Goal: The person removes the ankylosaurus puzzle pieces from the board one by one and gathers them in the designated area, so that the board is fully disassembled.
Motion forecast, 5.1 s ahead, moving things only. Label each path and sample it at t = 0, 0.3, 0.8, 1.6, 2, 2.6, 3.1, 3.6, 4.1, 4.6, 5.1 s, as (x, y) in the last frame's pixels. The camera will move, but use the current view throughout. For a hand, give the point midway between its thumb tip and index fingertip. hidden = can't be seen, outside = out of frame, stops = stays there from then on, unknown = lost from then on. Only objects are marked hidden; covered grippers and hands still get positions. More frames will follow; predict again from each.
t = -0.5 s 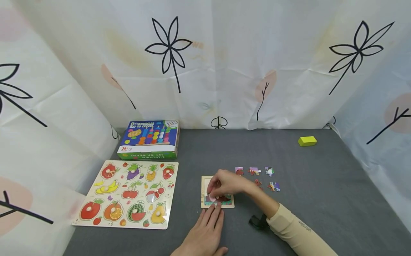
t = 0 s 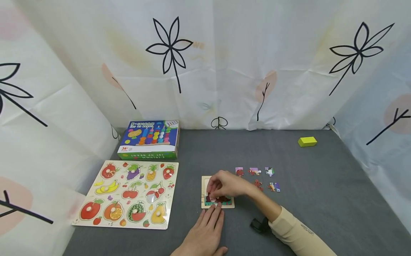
teal and red corner puzzle piece: (209, 200) (213, 199) (232, 202) (244, 206) stops
red and teal edge puzzle piece: (218, 200) (218, 200) (218, 200) (218, 200) (218, 200) (218, 200) (219, 201) (219, 200) (221, 199) (242, 200) (259, 204)
right hand: (209, 197) (214, 196) (234, 198) (243, 202) (241, 202) (224, 201) (216, 199) (215, 200) (219, 198) (241, 198) (258, 203)

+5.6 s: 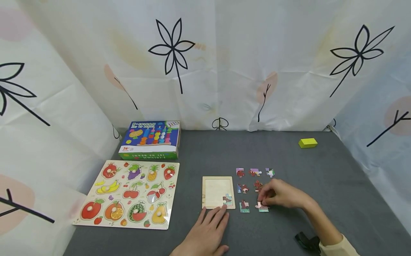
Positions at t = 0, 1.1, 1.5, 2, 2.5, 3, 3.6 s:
pale blue and teal corner puzzle piece: (228, 200) (228, 200) (228, 201) (228, 200) (229, 198) (263, 200) hidden
right hand: (260, 204) (231, 198) (228, 198) (227, 198) (231, 196) (264, 199) unknown

